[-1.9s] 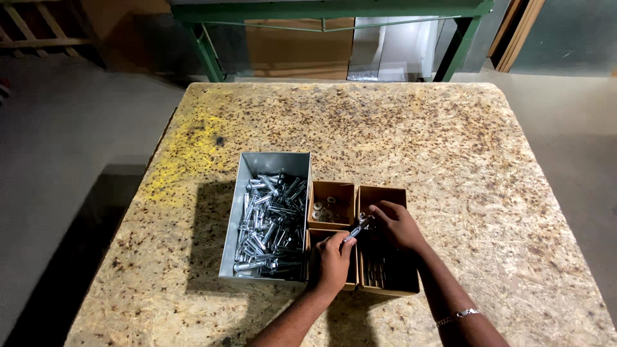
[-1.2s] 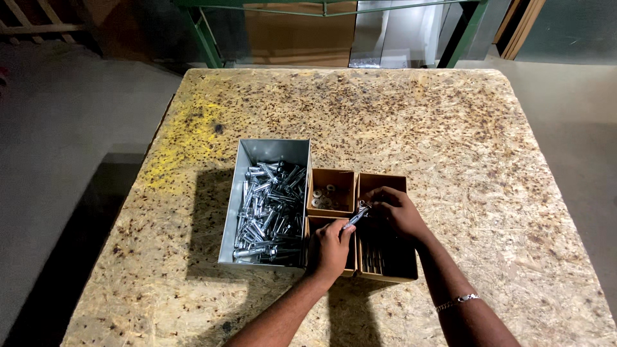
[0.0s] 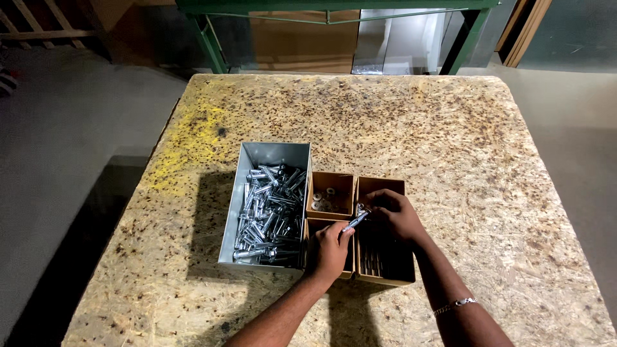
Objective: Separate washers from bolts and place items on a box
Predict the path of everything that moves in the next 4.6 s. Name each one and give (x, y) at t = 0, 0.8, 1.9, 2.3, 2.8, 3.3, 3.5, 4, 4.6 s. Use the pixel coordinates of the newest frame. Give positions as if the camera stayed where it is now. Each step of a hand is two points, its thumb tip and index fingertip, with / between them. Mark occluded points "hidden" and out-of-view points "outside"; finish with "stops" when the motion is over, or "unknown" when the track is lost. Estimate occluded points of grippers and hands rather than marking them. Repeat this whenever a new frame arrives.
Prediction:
steel anchor bolt: (355, 222) (354, 222) (338, 219) (327, 212) (340, 230) (329, 239) (332, 238) hidden hidden
steel anchor sleeve: (357, 221) (356, 220) (339, 216) (326, 210) (342, 227) (374, 213) (369, 230) hidden hidden
left hand: (350, 227)/(351, 229) (350, 227)/(351, 230) (338, 230)/(338, 235) (325, 226)/(329, 232) (340, 238)/(343, 235) (326, 249)/(322, 254) (320, 252)/(325, 250) (326, 229)/(325, 229) (305, 216)/(305, 212)
right hand: (372, 206)/(366, 198) (370, 209)/(366, 197) (348, 191)/(343, 191) (343, 192)/(342, 192) (348, 214)/(349, 207) (385, 200)/(385, 195) (372, 215)/(372, 210) (366, 251)/(372, 222) (366, 243)/(369, 251)

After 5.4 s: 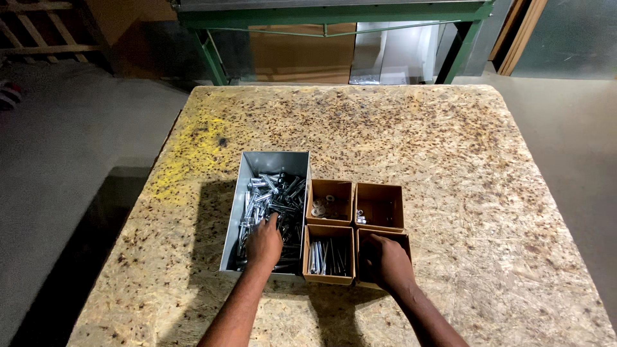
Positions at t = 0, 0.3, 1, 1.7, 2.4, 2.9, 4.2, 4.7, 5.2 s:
steel anchor bolt: hidden hidden (270, 211) (351, 231) (354, 226) stops
left hand: (276, 232)/(276, 214) (275, 230)/(278, 220) (275, 211)/(273, 207) (349, 236)/(349, 213) (351, 235)/(348, 229) (351, 231)/(352, 235) (349, 232)/(349, 232) stops
right hand: (364, 252)/(364, 250) (364, 254)/(365, 250) (363, 250)/(366, 251) (359, 217)/(355, 218) (369, 212)/(365, 213) (369, 206)/(370, 214) (367, 206)/(368, 215) (369, 209)/(363, 205) (369, 204)/(375, 199)

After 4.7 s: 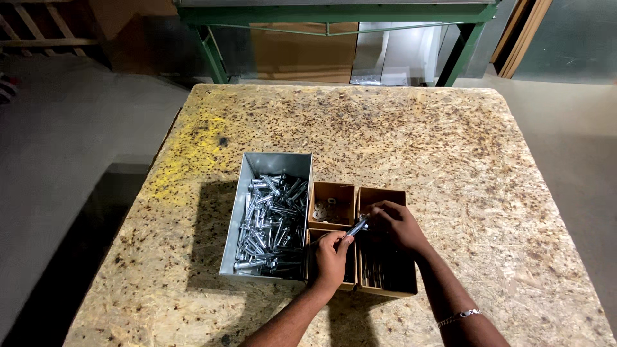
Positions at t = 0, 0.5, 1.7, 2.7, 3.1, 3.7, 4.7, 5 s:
steel anchor bolt: (356, 228) (356, 227) (354, 228) (336, 217) (337, 220) (329, 241) hidden hidden
steel anchor sleeve: (357, 227) (357, 227) (355, 228) (337, 215) (338, 219) (374, 217) hidden hidden
left hand: (350, 237)/(351, 238) (348, 237)/(351, 237) (348, 237)/(350, 236) (333, 233)/(332, 230) (332, 235)/(331, 233) (323, 254)/(322, 247) (323, 258)/(320, 265) (278, 237)/(275, 230)
right hand: (371, 213)/(366, 209) (372, 209)/(378, 203) (372, 213)/(365, 211) (360, 210)/(359, 212) (352, 206)/(349, 213) (387, 207)/(387, 203) (372, 257)/(363, 247) (372, 253)/(366, 259)

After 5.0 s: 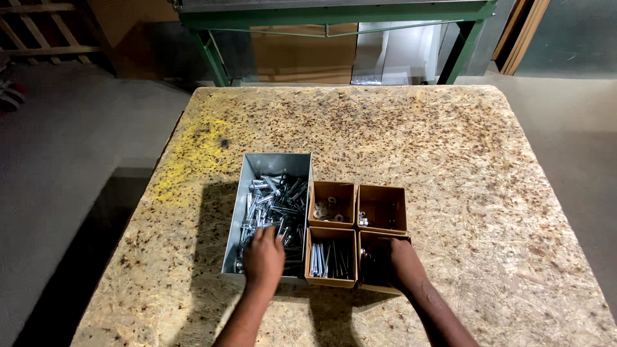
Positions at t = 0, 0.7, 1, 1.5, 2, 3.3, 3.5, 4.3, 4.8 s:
steel anchor bolt: hidden hidden hidden (260, 183) (340, 214) (359, 224) stops
left hand: (279, 236)/(276, 229) (273, 216)/(267, 202) (276, 205)/(272, 189) (277, 195)/(277, 185) (333, 221)/(339, 207) (355, 233)/(355, 240) stops
right hand: (372, 249)/(367, 255) (374, 258)/(367, 242) (373, 259)/(366, 243) (368, 256)/(364, 241) (364, 234)/(363, 232) (372, 205)/(378, 221) (369, 208)/(376, 223) (372, 212)/(367, 210) (369, 210)/(371, 217)

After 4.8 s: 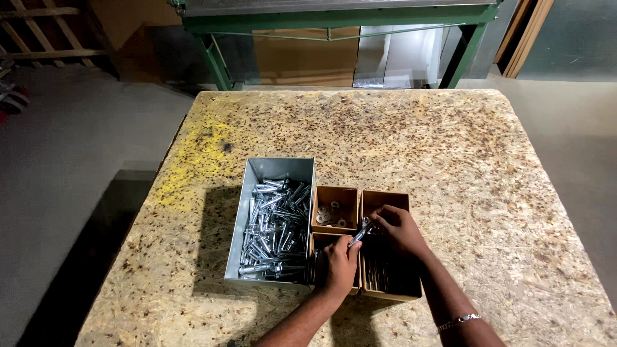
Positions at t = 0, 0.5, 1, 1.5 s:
right hand: (372, 216)/(374, 223) (374, 216)/(369, 211) (371, 214)/(376, 223) (375, 212)/(367, 212)

